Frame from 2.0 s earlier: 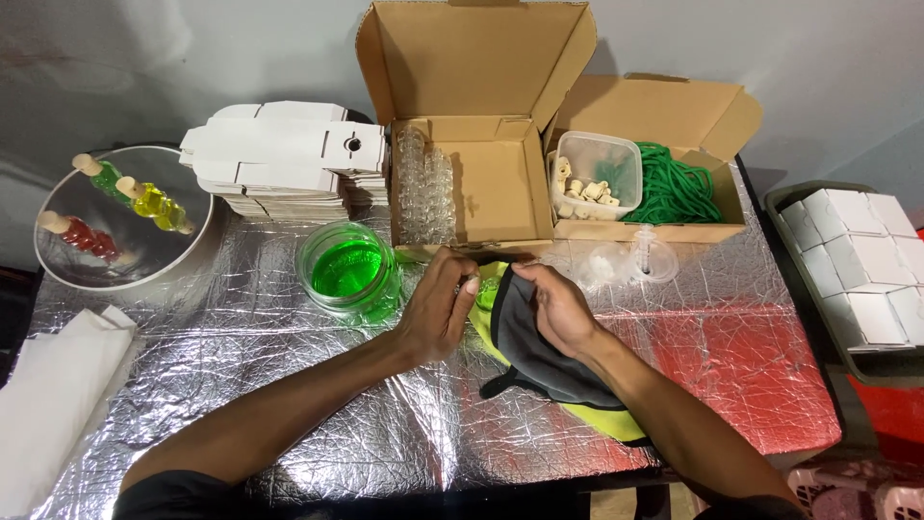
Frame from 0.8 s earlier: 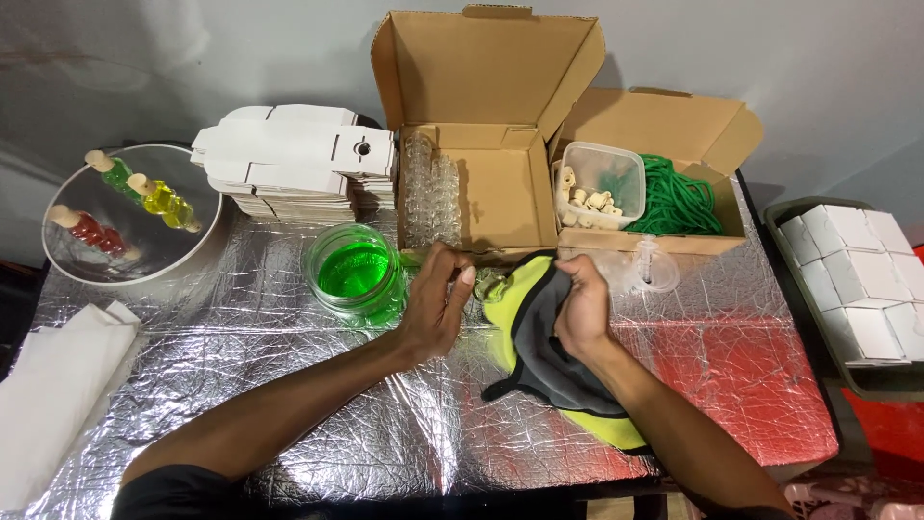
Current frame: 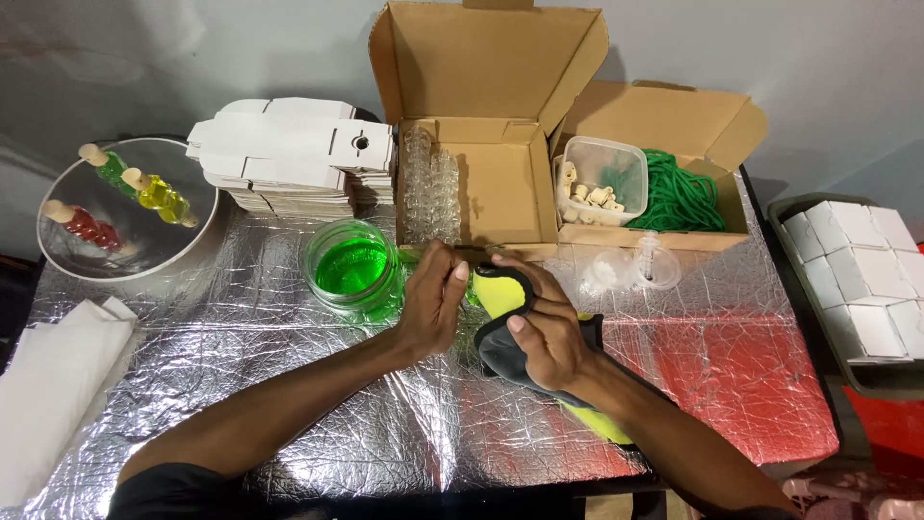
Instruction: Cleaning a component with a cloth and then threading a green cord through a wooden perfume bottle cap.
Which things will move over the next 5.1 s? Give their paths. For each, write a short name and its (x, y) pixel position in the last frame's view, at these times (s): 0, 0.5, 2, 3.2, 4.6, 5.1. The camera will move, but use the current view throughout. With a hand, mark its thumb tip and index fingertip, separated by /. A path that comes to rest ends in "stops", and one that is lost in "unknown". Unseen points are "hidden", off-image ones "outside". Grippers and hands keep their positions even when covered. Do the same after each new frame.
left hand: (457, 269)/(465, 283) (454, 265)/(463, 281) (441, 250)/(451, 278) (457, 260)/(468, 289) (449, 260)/(452, 304) (446, 250)/(452, 299)
right hand: (516, 313)/(490, 304) (502, 323)/(482, 311) (477, 319)/(484, 315) (485, 306)/(496, 327) (508, 297)/(503, 295) (497, 305)/(480, 305)

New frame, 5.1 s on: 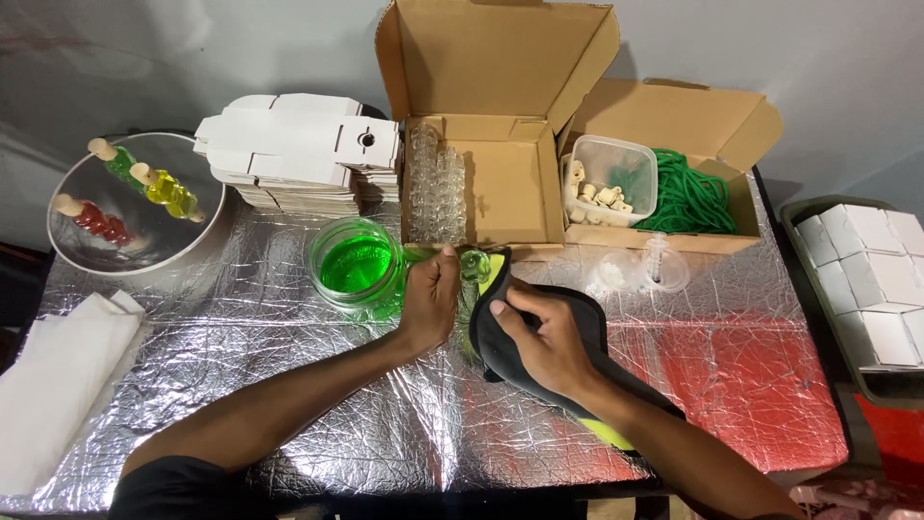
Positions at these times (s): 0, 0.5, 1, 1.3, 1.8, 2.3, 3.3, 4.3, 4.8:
gray and yellow cloth: (537, 358) (535, 362) (535, 361) (540, 360) (542, 348) (541, 352) (545, 345) (552, 331) (553, 333)
small glass bottle of green perfume: (471, 274) (485, 285) (487, 280) (486, 270) (482, 262) (491, 272) (507, 293) (483, 268) (469, 254)
left hand: (450, 250)/(454, 300) (472, 276)/(464, 319) (470, 273)/(465, 311) (470, 276)/(476, 311) (473, 276)/(476, 300) (480, 286)/(482, 306) (488, 300)/(497, 313) (472, 271)/(480, 296) (469, 261)/(479, 289)
right hand: (499, 307)/(483, 307) (504, 310)/(504, 298) (488, 301)/(496, 293) (508, 289)/(508, 283) (500, 302)/(487, 273) (518, 296)/(508, 255) (531, 245)/(520, 275) (468, 333)/(499, 255) (474, 324)/(482, 254)

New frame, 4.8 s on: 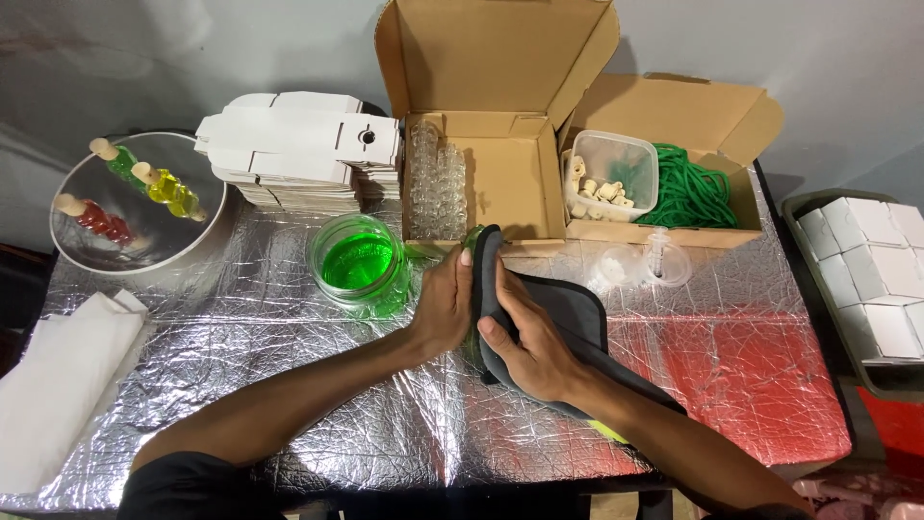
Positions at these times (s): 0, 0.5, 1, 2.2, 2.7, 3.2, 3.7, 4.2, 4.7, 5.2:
gray and yellow cloth: (556, 325) (547, 346) (549, 347) (789, 361) (723, 375) (774, 359) stops
small glass bottle of green perfume: (471, 248) (480, 244) (479, 250) (501, 295) (505, 284) (493, 288) (499, 276) (508, 269) stops
left hand: (470, 255)/(481, 283) (460, 251)/(471, 287) (456, 254)/(466, 280) (494, 283)/(498, 286) (499, 279)/(505, 274) (505, 289)/(505, 274) (507, 286)/(513, 268) (508, 283)/(504, 250) (501, 285)/(499, 254) (500, 283)/(499, 260)
right hand: (477, 318)/(483, 248) (504, 293)/(487, 269) (482, 340)/(472, 308) (915, 344)/outside (741, 339)/(739, 302) (685, 235)/(669, 222) (612, 172)/(597, 164) (610, 174)/(598, 169) (599, 165)/(593, 171) (597, 167)/(593, 173)

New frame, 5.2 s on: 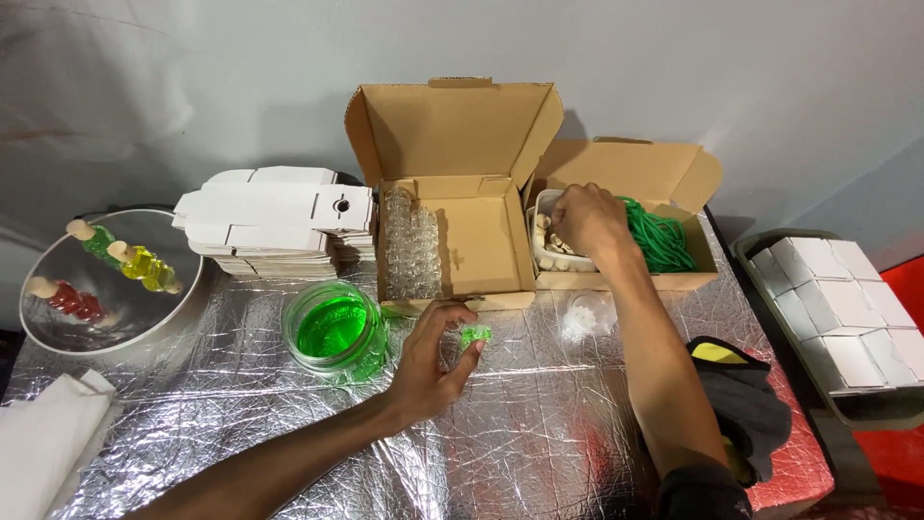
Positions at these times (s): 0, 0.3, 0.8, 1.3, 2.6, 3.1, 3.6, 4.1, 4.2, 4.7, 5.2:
wooden bottle cap: hidden hidden (469, 305) (456, 329) (472, 356) (479, 358) (487, 383) (478, 366) (476, 350) (470, 342) (468, 340)
green cord: hidden hidden hidden hidden (633, 379) (584, 362) (514, 398) (491, 388) (493, 387) (485, 392) (484, 395)
left hand: (477, 343)/(475, 320) (478, 343)/(474, 323) (474, 342)/(449, 300) (456, 334)/(454, 316) (476, 363)/(482, 351) (486, 367)/(489, 349) (483, 388)/(494, 373) (481, 370)/(491, 353) (477, 359)/(484, 337) (468, 350)/(476, 328) (466, 343)/(476, 340)
right hand: (562, 224)/(559, 230) (564, 222)/(557, 216) (475, 293)/(467, 278) (515, 267)/(510, 245) (610, 309)/(555, 288) (555, 333)/(553, 337) (484, 383)/(506, 370) (517, 330)/(547, 352) (513, 329)/(543, 347) (502, 334)/(508, 346) (493, 334)/(499, 340)

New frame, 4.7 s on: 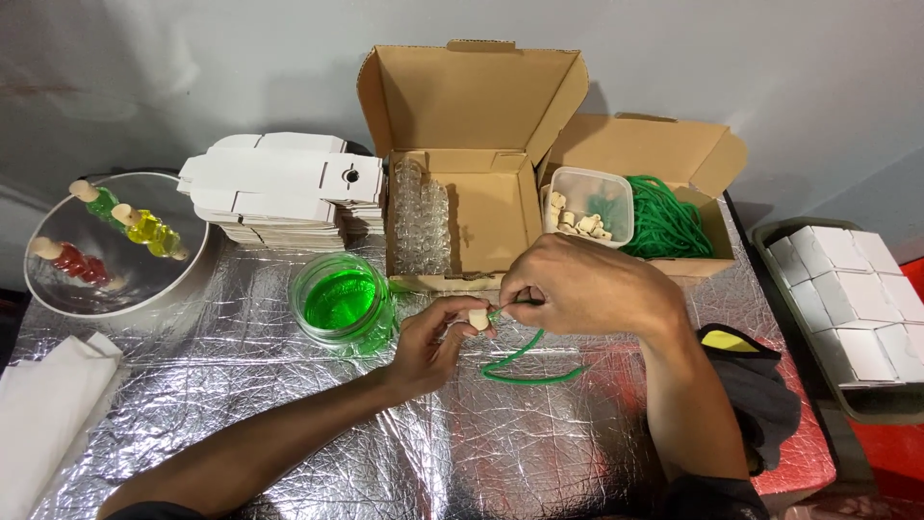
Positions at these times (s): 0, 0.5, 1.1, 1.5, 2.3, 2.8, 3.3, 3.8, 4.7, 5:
green cord: (494, 370) (492, 372) (493, 381) (492, 381) (491, 380) (490, 371) (492, 374) (500, 394) (513, 413) (514, 416)
left hand: (476, 327)/(485, 305) (475, 320)/(484, 318) (478, 319)/(489, 321) (475, 318)/(489, 320) (476, 317)/(489, 319) (474, 313)/(486, 320) (475, 313)/(487, 318) (476, 313)/(488, 318) (478, 313)/(489, 308) (483, 312)/(485, 285)
right hand: (513, 312)/(519, 324) (504, 312)/(509, 318) (509, 309)/(503, 313) (514, 309)/(519, 321) (510, 317)/(476, 282) (530, 290)/(494, 265) (510, 298)/(503, 303) (513, 301)/(504, 307) (514, 296)/(512, 307) (512, 295)/(513, 308)

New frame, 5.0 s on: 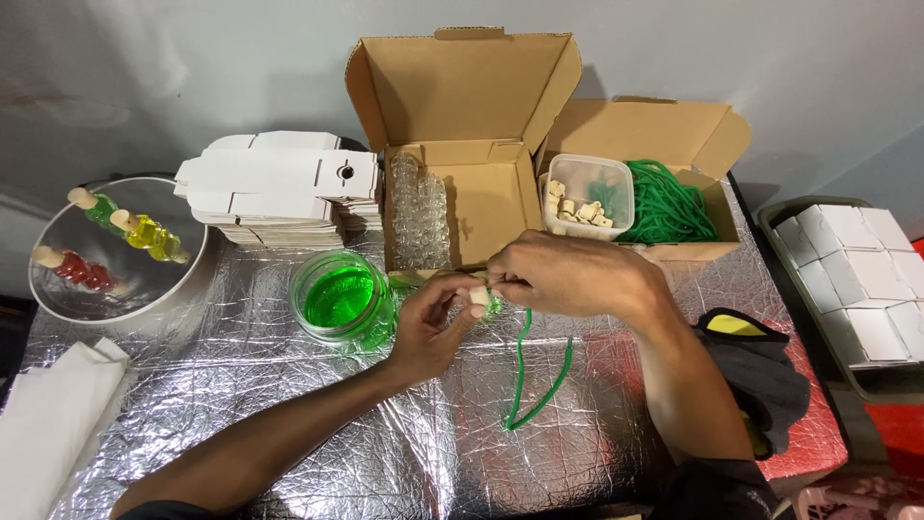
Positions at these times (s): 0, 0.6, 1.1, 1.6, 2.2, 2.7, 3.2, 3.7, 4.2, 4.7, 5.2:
wooden bottle cap: (478, 296) (462, 291) (462, 278) (465, 278) (477, 290) (476, 292) (476, 294) (478, 294) (477, 291) stops
green cord: (514, 407) (512, 410) (509, 405) (502, 403) (497, 410) stops
left hand: (480, 304)/(482, 277) (461, 297)/(450, 276) (455, 289)/(455, 268) (462, 288)/(461, 271) (475, 298)/(476, 277) (477, 303)/(470, 264) (478, 304)/(471, 266) (478, 302)/(469, 269) (476, 303)/(460, 264) (474, 297)/(452, 260) (471, 295)/(453, 266)
right hand: (508, 286)/(510, 299) (489, 296)/(480, 300) (488, 281)/(480, 291) (490, 288)/(472, 295) (494, 279)/(483, 279) (490, 291)/(485, 291) (494, 295)/(492, 299) (503, 313)/(482, 281) (492, 304)/(473, 285) (489, 300)/(472, 287) (485, 285)/(473, 279)

